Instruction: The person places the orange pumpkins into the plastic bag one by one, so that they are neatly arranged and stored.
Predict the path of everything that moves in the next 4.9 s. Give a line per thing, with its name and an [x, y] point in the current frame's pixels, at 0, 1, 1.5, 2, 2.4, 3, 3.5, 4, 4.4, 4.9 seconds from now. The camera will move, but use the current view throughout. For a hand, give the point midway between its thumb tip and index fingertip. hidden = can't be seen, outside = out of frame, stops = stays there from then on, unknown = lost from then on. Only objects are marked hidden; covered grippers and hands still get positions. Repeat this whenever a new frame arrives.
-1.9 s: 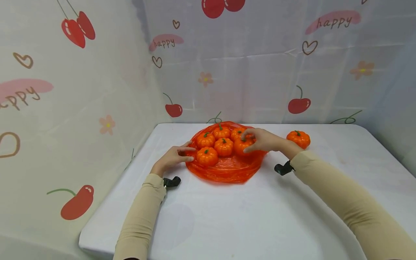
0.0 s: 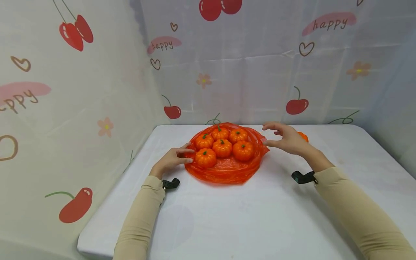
small orange pumpkin: [302, 137] [302, 137] [302, 137] [297, 140] [296, 140] [294, 138] [290, 135] [278, 134] [271, 140] [255, 144]
right hand: [265, 137] [289, 131] [296, 133] [296, 138] [296, 139] [294, 136] [290, 133] [278, 135] [271, 142] [257, 147]

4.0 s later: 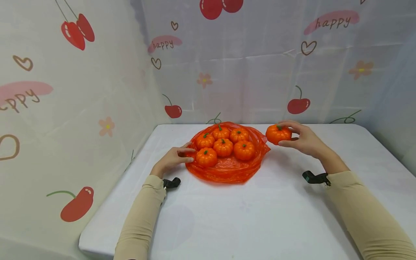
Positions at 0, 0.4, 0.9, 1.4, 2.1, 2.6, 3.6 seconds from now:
small orange pumpkin: [279, 134] [271, 140] [256, 144] [240, 152] [226, 156] [227, 158] [227, 161]
right hand: [279, 135] [272, 142] [258, 147] [241, 153] [228, 157] [228, 160] [232, 161]

